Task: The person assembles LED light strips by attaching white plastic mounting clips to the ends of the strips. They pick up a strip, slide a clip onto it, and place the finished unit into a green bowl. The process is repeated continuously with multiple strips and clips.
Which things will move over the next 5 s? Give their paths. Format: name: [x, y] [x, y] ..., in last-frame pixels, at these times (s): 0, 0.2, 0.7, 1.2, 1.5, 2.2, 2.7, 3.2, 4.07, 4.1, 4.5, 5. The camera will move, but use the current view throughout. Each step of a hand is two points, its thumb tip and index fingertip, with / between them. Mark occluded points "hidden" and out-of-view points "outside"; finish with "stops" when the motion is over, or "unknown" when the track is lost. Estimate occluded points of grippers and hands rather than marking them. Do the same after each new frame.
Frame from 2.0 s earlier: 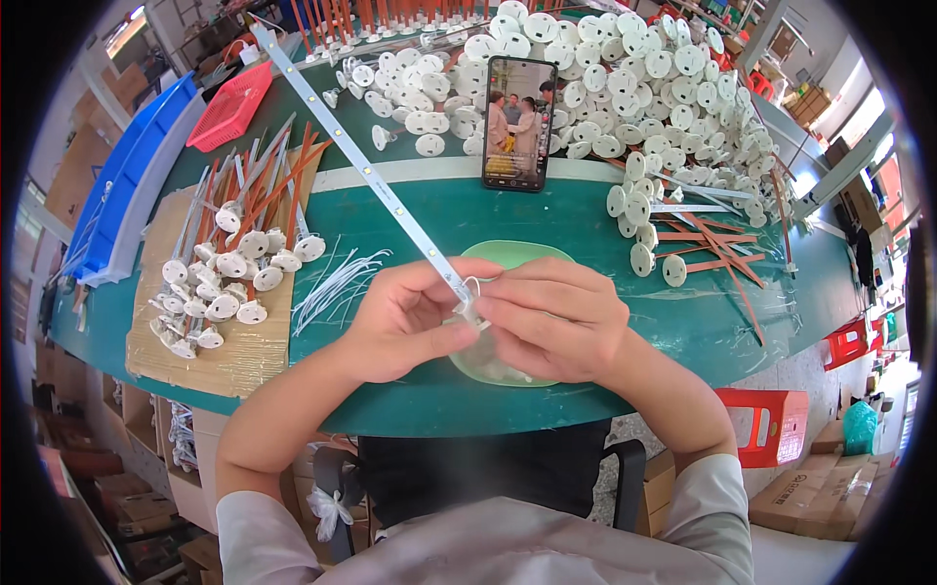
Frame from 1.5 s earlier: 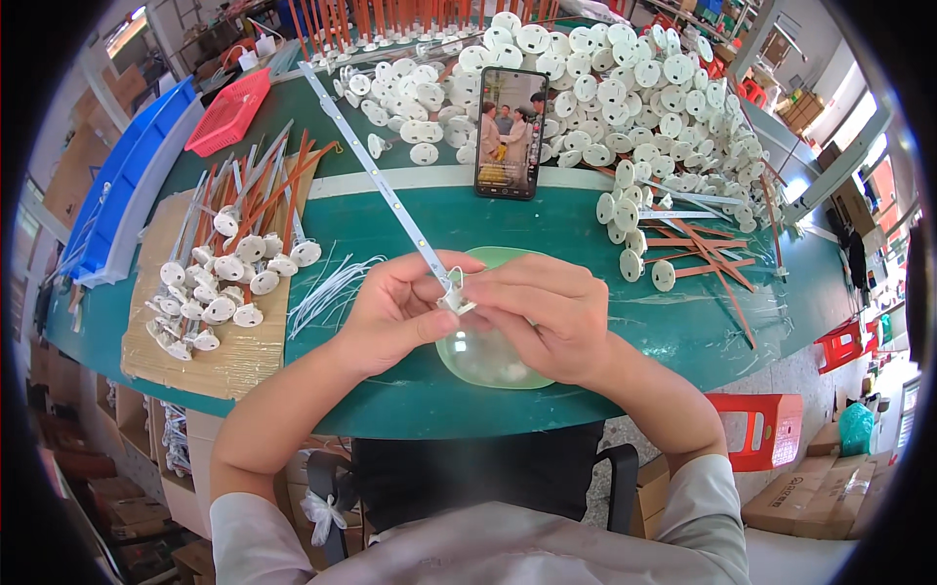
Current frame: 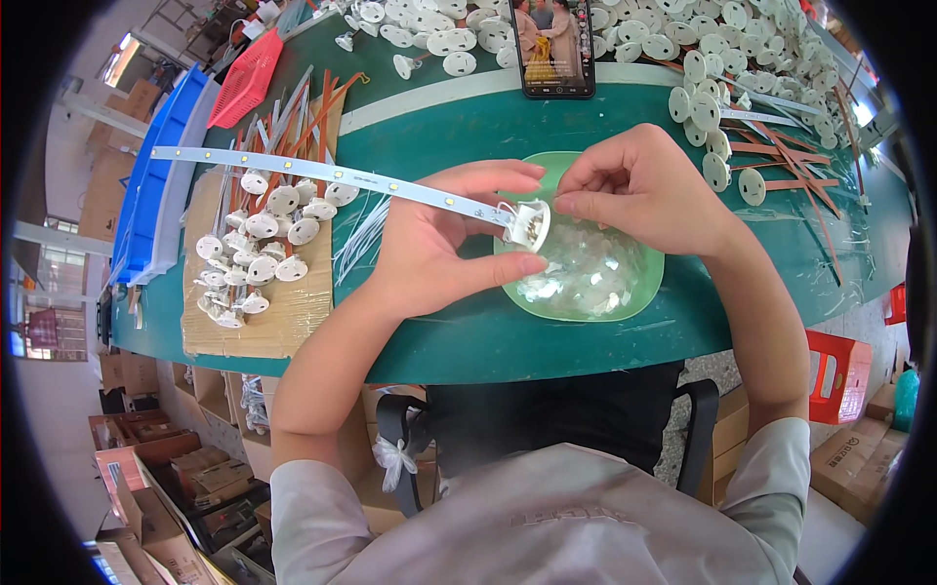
white LED strip with round white clip: [359, 180] [350, 180] [326, 186] [332, 191] [333, 194] [328, 203] [320, 216] [325, 217] [377, 227] [377, 228] [392, 222] [350, 220]
small clear plastic piece: [556, 199] [557, 194] [552, 193] [548, 193] [545, 193] [538, 192] [556, 163] [565, 154] [532, 235] [531, 235] hidden hidden
left hand: [531, 270]/[533, 191] [537, 288]/[553, 208] [531, 273]/[539, 202] [537, 283]/[543, 220] [535, 298]/[543, 236] [540, 292]/[547, 216] [537, 288]/[543, 219] [539, 292]/[543, 224] [500, 289]/[497, 166] [498, 291]/[497, 167] [514, 287]/[510, 171] [495, 284]/[479, 179]
right hand: [569, 207]/[564, 201] [568, 211]/[566, 206] [570, 203]/[557, 206] [580, 170]/[580, 159] [568, 224]/[561, 204] [562, 199]/[556, 189] [573, 167]/[569, 161] [579, 156]/[575, 151] [546, 240]/[551, 228] [546, 242]/[552, 228] [544, 241]/[548, 228] [533, 250]/[538, 240]

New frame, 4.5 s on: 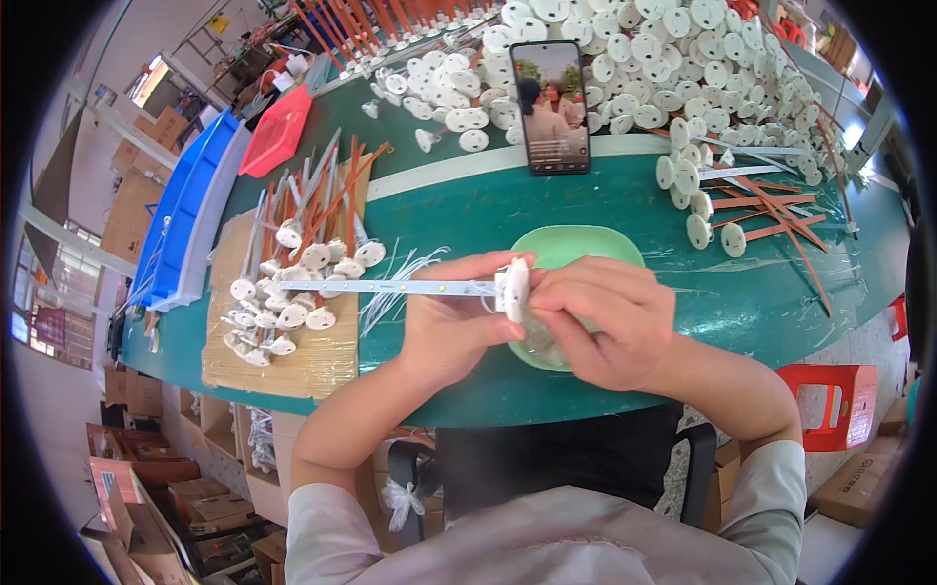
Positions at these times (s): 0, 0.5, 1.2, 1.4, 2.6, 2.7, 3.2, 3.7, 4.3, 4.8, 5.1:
white LED strip with round white clip: [410, 287] [377, 282] [207, 192] [252, 217] [239, 259] stops
large bunch of LED strips with white clips: hidden hidden hidden hidden [449, 55] [449, 55] [418, 54] [443, 66] [423, 72] [358, 2] outside
left hand: [512, 343]/[509, 248] [497, 340]/[484, 255] [201, 251]/[198, 228] [230, 257]/[230, 237] [364, 372]/[346, 367] [365, 373]/[346, 367] [368, 378]/[345, 370] [373, 380]/[347, 373] [375, 387]/[349, 375] [364, 372]/[343, 370] [367, 372]/[347, 369]
right hand: [536, 305]/[537, 295] [527, 313]/[529, 305] [727, 170]/[727, 163] [713, 149]/[718, 145] [514, 37]/[517, 23] [505, 24]/[505, 13] [427, 57]/[422, 47] [459, 72]/[443, 63] [437, 86]/[412, 71] [363, 16]/outside outside

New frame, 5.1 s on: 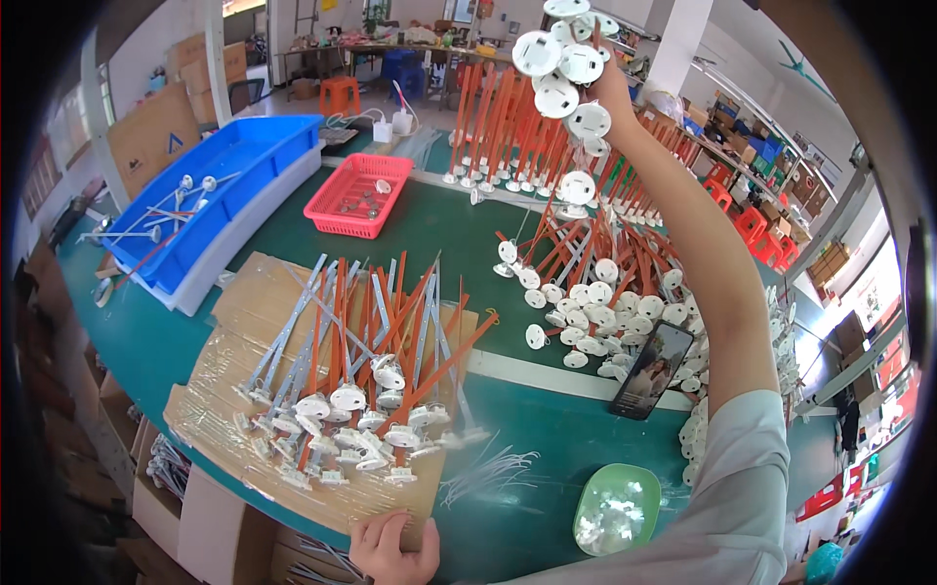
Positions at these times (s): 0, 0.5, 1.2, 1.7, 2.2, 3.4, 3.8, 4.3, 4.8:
large bunch of LED strips with white clips: [574, 66] outside [807, 332] [723, 405] hidden [746, 430] [714, 436] [713, 449] [717, 457]
left hand: [425, 524]/[406, 517] [427, 515]/[413, 513] [431, 469]/[418, 450] [430, 478]/[422, 468] [210, 539]/[201, 535] [288, 530]/[282, 527] [119, 497]/[131, 498] [772, 402]/[746, 394] [758, 442]/[755, 435]
right hand: [544, 82]/[572, 42] outside [808, 344]/[837, 314] [725, 418]/[753, 386] [741, 418]/[747, 377] [762, 533]/[776, 519] [711, 496]/[736, 444] [724, 483]/[731, 465] [730, 479]/[738, 469]

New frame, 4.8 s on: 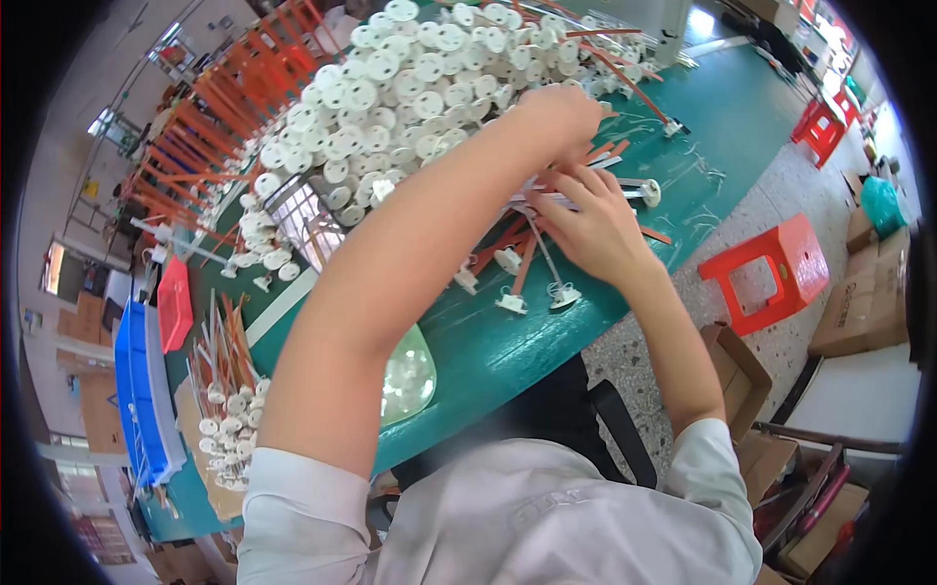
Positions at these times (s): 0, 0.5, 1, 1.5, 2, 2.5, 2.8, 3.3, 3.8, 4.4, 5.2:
large bunch of LED strips with white clips: [534, 197] [512, 200] stops
small bunch of orange and white LED strips: hidden hidden [612, 69] [612, 69] [598, 46] [614, 22] [637, 56] [687, 46] [619, 34] [616, 33] [613, 5]
left hand: [577, 136]/[573, 130] [590, 153]/[590, 110] [371, 473]/[347, 455] [363, 448]/[335, 443] [363, 447]/[341, 444] [366, 448]/[351, 445] [368, 447]/[353, 443] [367, 446]/[348, 439] [364, 451]/[350, 445] stops
right hand: [551, 217]/[541, 201] [643, 263]/[651, 248] [641, 93]/[637, 53] [590, 56]/[579, 28] [567, 28]/[584, 43] [597, 17]/[608, 18] [625, 86]/[634, 73] [663, 32]/[672, 48] [601, 48]/[617, 44] [614, 44]/[625, 43] outside

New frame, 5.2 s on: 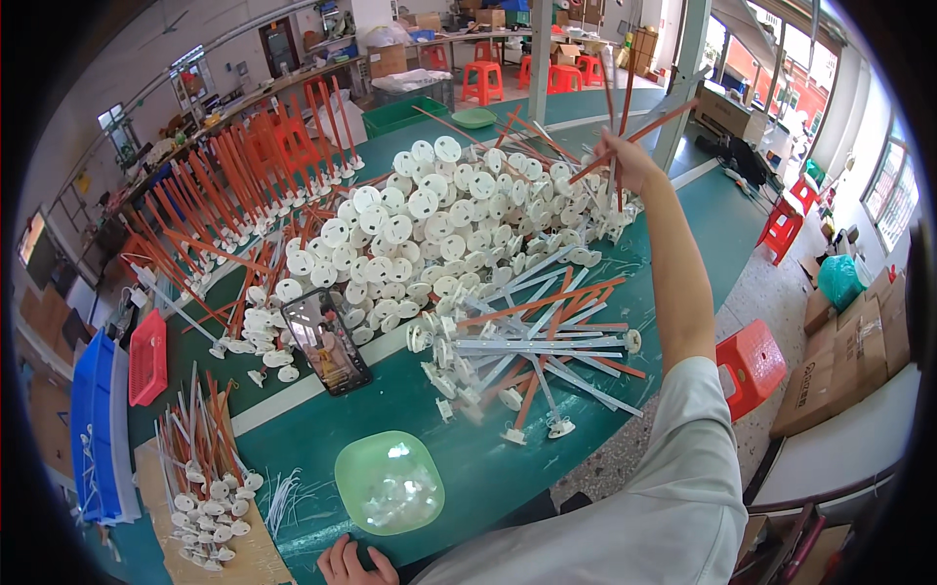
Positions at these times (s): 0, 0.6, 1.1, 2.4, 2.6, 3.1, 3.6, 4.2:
small bunch of orange and white LED strips: [618, 158] [616, 180] [646, 155] [541, 262] [529, 257] [442, 285] stops
fanned bunch of orange and white LED strips: hidden hidden hidden [243, 304] [243, 304] [243, 304] [243, 304] [192, 285]
left hand: [365, 547]/[353, 543] [366, 552]/[352, 548] [370, 556]/[352, 548] [391, 546]/[371, 541] [392, 547]/[371, 541] [322, 568]/[308, 566] [305, 552]/[288, 551] [310, 554]/[291, 554]
right hand: [601, 127]/[597, 148] [612, 175]/[623, 176] [649, 132]/[646, 140] [623, 215]/[623, 220] [625, 223]/[620, 228] [628, 227]/[637, 224] [213, 319]/[239, 287] [173, 287]/[183, 285]

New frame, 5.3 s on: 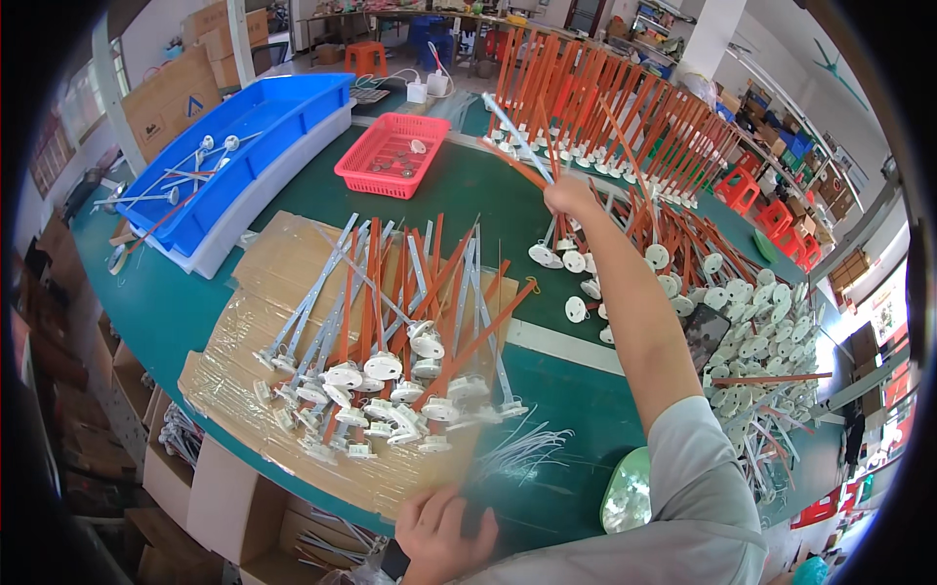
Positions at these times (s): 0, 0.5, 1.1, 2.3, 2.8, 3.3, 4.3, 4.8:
fanned bunch of orange and white LED strips: [556, 187] [579, 163] [579, 187] [744, 158] [782, 164] [850, 239] [825, 458] [799, 439]
left hand: [482, 512]/[464, 501] [478, 507]/[461, 499] [479, 506]/[459, 499] [470, 502]/[456, 497] [491, 508]/[482, 501] [590, 413]/[622, 382] [807, 397]/[791, 391] [768, 463]/[803, 402]
right hand: [551, 208]/[554, 207] [569, 168]/[589, 152] [572, 210]/[580, 211] [748, 138]/[739, 141] [780, 138]/[772, 138] [855, 198]/[849, 207] [851, 460]/[842, 458] [814, 423]/[807, 409]

